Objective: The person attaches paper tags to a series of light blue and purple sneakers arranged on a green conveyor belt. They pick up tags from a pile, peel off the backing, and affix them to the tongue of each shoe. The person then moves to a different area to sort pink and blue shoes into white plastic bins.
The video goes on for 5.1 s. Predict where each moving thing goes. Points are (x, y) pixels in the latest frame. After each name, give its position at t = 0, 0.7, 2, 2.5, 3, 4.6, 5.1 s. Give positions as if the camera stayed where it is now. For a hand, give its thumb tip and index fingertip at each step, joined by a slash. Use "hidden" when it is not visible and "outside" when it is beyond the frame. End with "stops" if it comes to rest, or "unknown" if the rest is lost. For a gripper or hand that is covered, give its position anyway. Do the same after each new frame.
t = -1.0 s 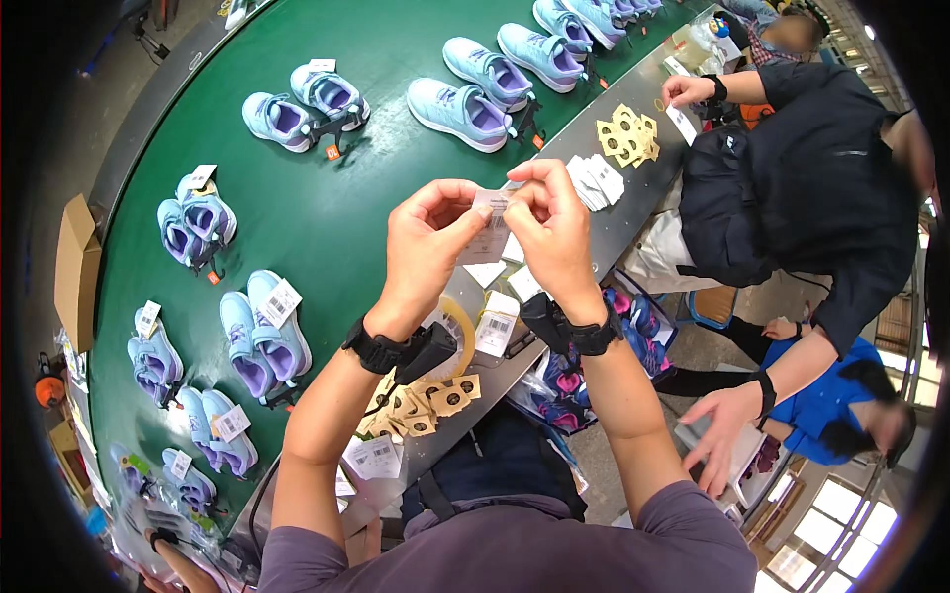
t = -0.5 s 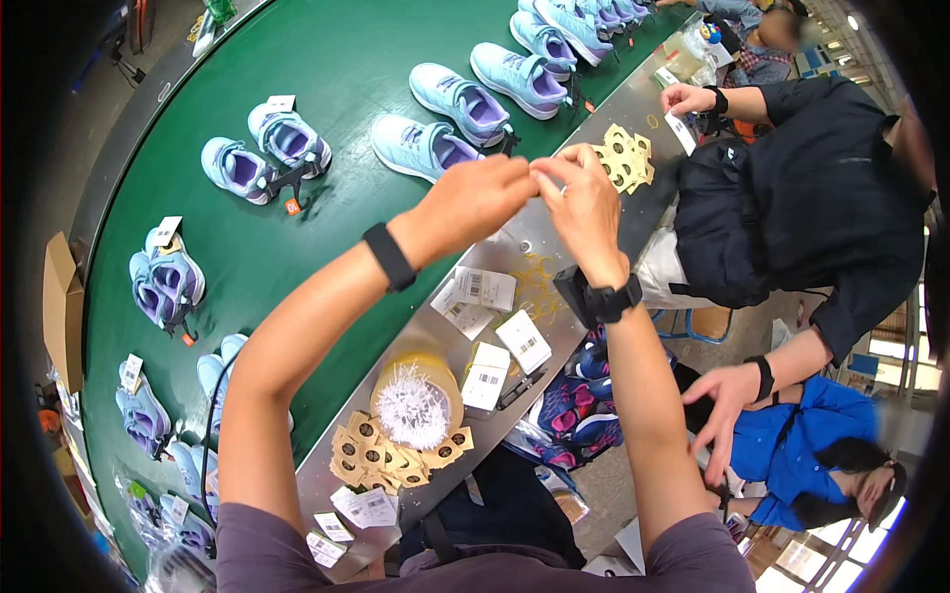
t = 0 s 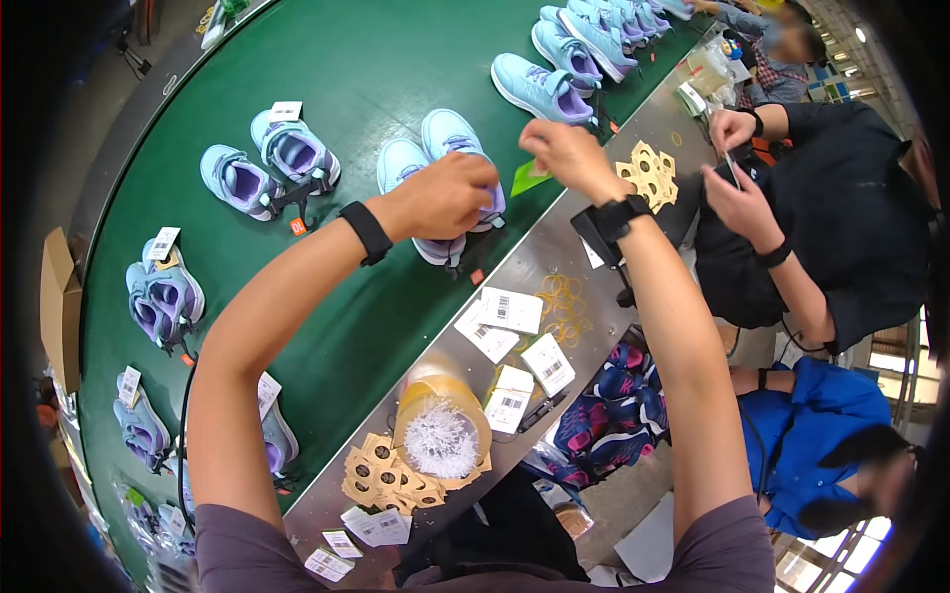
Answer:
paper barcode tag: (530, 176) hidden (463, 172) (469, 178) hidden hidden hidden
light blue and purple sneaker: (420, 203) (410, 240) (410, 240) (410, 240) (410, 240) hidden hidden
light blue and purple sneaker: (463, 160) (454, 206) (454, 206) (454, 206) (454, 206) hidden hidden
left hand: (479, 211)/(484, 205) (453, 152)/(455, 152) (459, 149)/(459, 131) (446, 150)/(440, 120) (564, 579)/(594, 572) (739, 549)/(737, 548) (728, 521)/(722, 508)
right hand: (528, 141)/(529, 144) (472, 151)/(467, 150) (467, 140)/(469, 136) (455, 144)/(460, 140) (568, 575)/(560, 566) outside (712, 558)/(709, 556)

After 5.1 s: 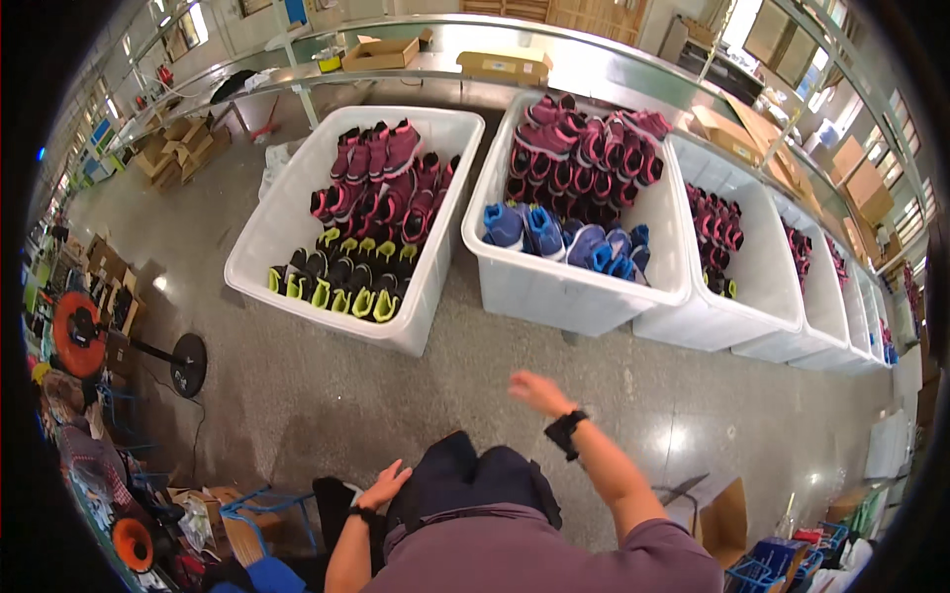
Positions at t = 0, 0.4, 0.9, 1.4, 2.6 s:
left hand: (410, 471)/(400, 462) (454, 405)/(443, 416) (439, 202)/(437, 204) (432, 112)/(434, 116) (497, 65)/(494, 82)
right hand: (512, 391)/(513, 381) (531, 382)/(541, 380) (591, 142)/(588, 137) (516, 76)/(519, 59) (521, 29)/(523, 28)

